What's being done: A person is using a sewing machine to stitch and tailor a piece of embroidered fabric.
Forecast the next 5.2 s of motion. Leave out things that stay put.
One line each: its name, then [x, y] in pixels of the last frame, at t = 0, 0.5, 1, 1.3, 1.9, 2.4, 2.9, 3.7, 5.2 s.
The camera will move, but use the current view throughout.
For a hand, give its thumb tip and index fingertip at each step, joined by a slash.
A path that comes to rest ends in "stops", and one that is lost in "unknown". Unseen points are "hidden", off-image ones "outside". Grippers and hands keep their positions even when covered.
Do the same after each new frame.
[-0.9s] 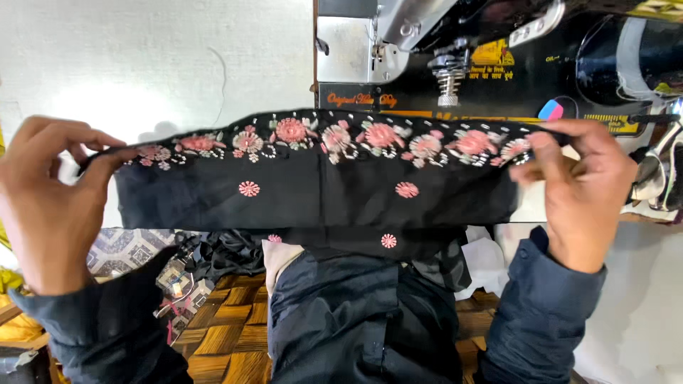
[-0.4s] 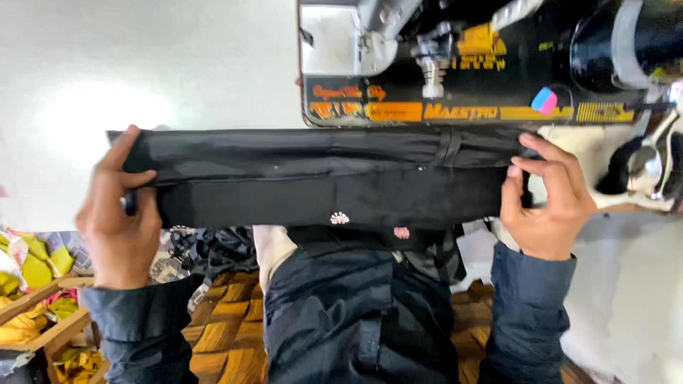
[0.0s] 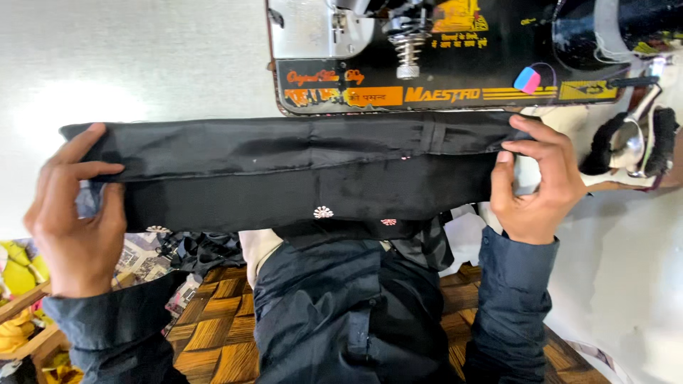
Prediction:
black fabric with pink floral embroidery: [315, 177] [311, 182] [308, 150] [309, 157] [306, 154] [317, 154] [323, 153] [332, 159] [337, 190]
left hand: [105, 182]/[114, 175] [79, 166]/[78, 164] [62, 56]/[54, 86] [75, 76]/[54, 111] [285, 96]/[243, 58] [287, 90]/[290, 105] [305, 120]/[284, 115] [324, 163]/[282, 116] [304, 221]/[284, 167]
right hand: [511, 150]/[510, 149] [529, 154]/[532, 156] [517, 72]/[521, 63] [500, 71]/[509, 75] [368, 147]/[382, 110] [366, 148]/[374, 120] [335, 166]/[333, 163] [341, 176]/[341, 175] [434, 268]/[435, 293]

